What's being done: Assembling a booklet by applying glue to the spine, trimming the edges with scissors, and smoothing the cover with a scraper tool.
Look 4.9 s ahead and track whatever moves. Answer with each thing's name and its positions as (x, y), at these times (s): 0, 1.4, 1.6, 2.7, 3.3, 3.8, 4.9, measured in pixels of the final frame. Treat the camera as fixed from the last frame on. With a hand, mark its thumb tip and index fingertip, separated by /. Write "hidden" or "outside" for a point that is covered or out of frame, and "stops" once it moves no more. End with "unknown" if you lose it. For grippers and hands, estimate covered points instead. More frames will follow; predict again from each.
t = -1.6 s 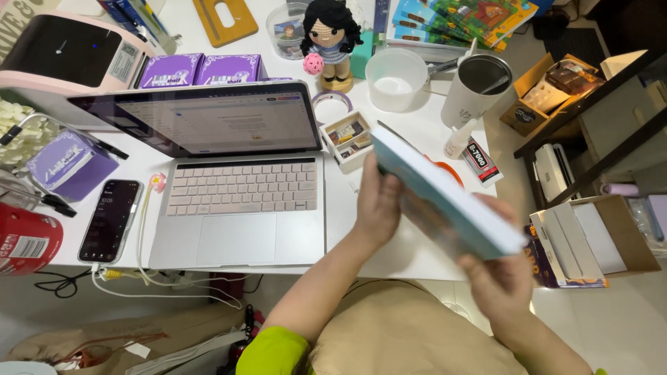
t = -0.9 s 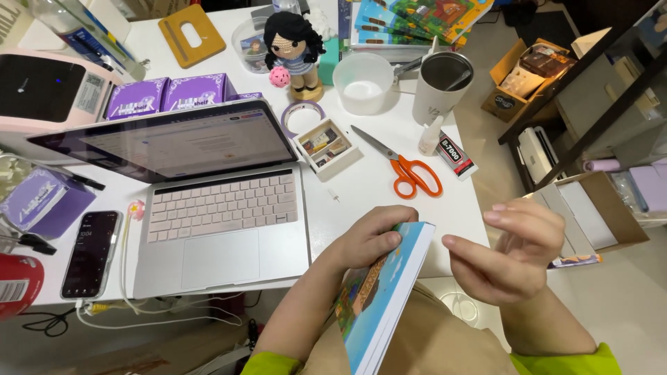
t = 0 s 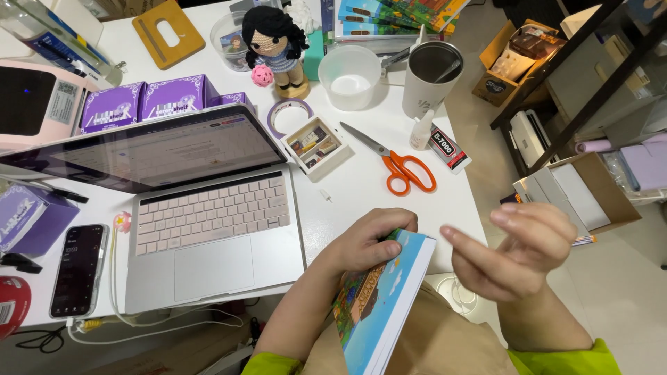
illustrated booklet with orange back cover: (381, 300) (345, 241) (351, 238) (376, 246) (386, 265) (401, 249) (397, 261)
left hand: (399, 245)/(399, 245) (377, 171)/(388, 195) (381, 163)/(387, 188) (347, 180)/(382, 178) (343, 262)/(341, 245) (378, 274)/(364, 227) (378, 250)/(355, 228)
right hand: (457, 242)/(447, 234) (413, 221)/(436, 191) (414, 190)/(443, 154) (460, 247)/(548, 241) (496, 209)/(486, 181) (503, 212)/(500, 207) (375, 195)/(394, 154)

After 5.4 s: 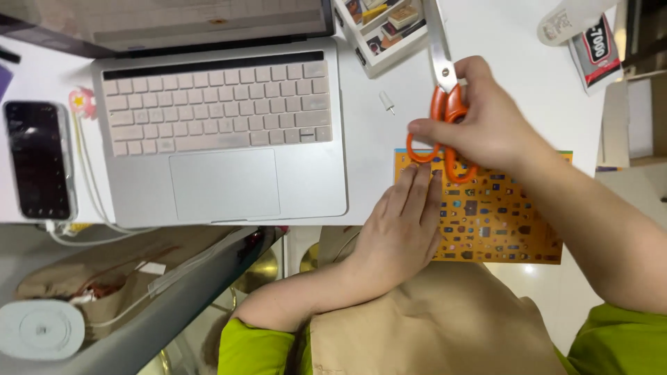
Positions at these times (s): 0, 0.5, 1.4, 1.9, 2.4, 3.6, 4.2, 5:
orange-handled scissors: (447, 89) (444, 97) (447, 101) (456, 106) (481, 107) (509, 109) (539, 106) (490, 101)
left hand: (434, 222)/(436, 178) (437, 214)/(424, 196) (441, 216)/(423, 197) (444, 219)/(424, 197) (445, 220)/(432, 185) (455, 224)/(436, 206) (429, 216)/(425, 192) (431, 215)/(425, 193)
right hand: (414, 125)/(449, 85) (403, 132)/(454, 99) (406, 133)/(469, 67) (413, 139)/(479, 66) (432, 140)/(504, 65) (454, 140)/(537, 66) (468, 147)/(564, 45) (441, 139)/(503, 59)

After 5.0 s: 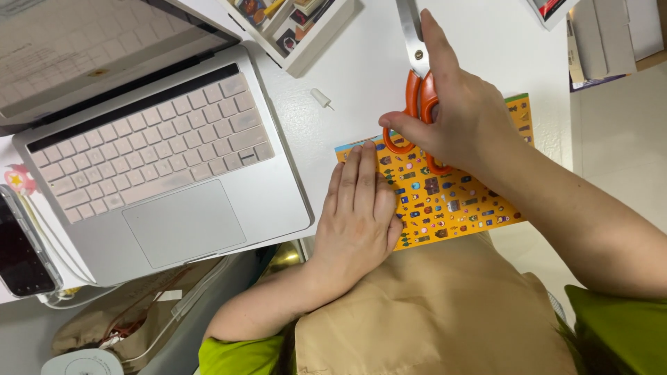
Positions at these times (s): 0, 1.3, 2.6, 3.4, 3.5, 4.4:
orange-handled scissors: (420, 73) (552, 73) (553, 39) (414, 113) (415, 122) outside
left hand: (390, 207)/(379, 187) (438, 201)/(410, 146) (457, 210)/(444, 139) (367, 189)/(366, 160) (356, 193)/(360, 155) (379, 197)/(396, 176)
right hand: (385, 122)/(428, 18) (503, 105)/outside (519, 92)/outside (407, 157)/(388, 105) (412, 149)/(396, 112) outside

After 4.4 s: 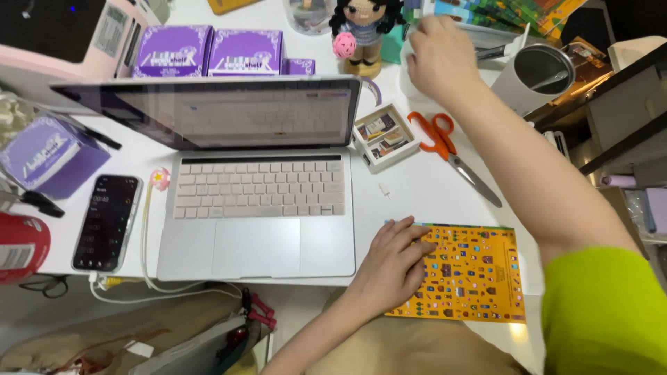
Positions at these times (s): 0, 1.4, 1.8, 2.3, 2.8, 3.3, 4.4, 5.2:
teal scraper tool: (392, 44) (392, 44) (395, 28) (400, 6) (365, 8) (478, 33) (535, 259) (545, 256)
translucent plastic cup: (422, 71) (465, 61) stops
left hand: (417, 262)/(433, 249) (420, 247)/(432, 236) (419, 244)/(432, 233) (419, 244)/(431, 231) (419, 253)/(432, 239) (433, 267)/(429, 233) (460, 293)/(454, 246) (460, 294)/(454, 244)
right hand: (412, 61)/(422, 51) (372, 70)/(372, 42) (361, 68)/(361, 49) (348, 74)/(348, 67) (369, 29)/(359, 17) (524, 35)/(528, 35) (539, 252)/(545, 213) (545, 253)/(558, 221)

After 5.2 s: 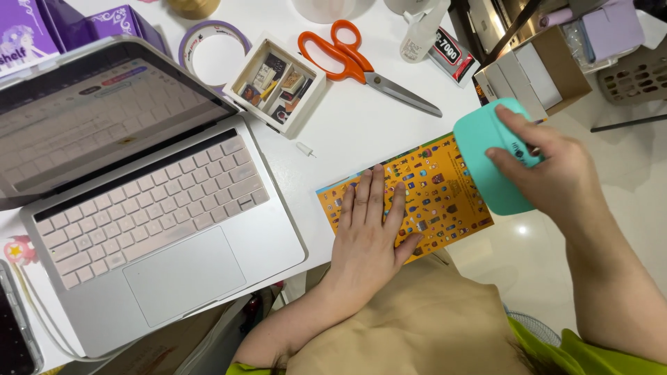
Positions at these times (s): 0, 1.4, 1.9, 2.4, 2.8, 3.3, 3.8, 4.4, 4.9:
teal scraper tool: (498, 156) (495, 158) (440, 181) (389, 203) (425, 196) (402, 196) (365, 208) (352, 216) (344, 225)
left hand: (422, 233)/(400, 184) (422, 235)/(401, 185) (423, 236)/(398, 192) (403, 221)/(400, 193) (395, 269)/(389, 235) (402, 271)/(390, 266) (399, 294)/(383, 281) (356, 266)/(354, 252) (379, 285)/(358, 279)

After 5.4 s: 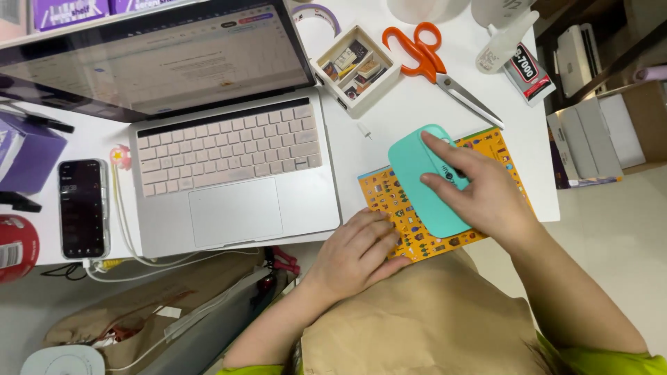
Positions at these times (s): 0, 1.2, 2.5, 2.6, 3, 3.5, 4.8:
illustrated booklet with orange back cover: (443, 196) (443, 196) (530, 164) (536, 163) (536, 168) (587, 107) (413, 187)
teal scraper tool: (431, 181) (480, 84) (436, 92) stops
left hand: (414, 265)/(402, 237) (406, 231)/(421, 214) (503, 193)/(494, 176) (498, 194)/(492, 179) (494, 200)/(492, 190) (470, 204)/(453, 201) (398, 201)/(395, 187)
right hand: (422, 179)/(421, 136) (486, 95)/(481, 49) (542, 185)/(552, 169) (537, 184)/(545, 173) (536, 184)/(540, 166) (629, 137)/(642, 104) (558, 141)/(549, 122)

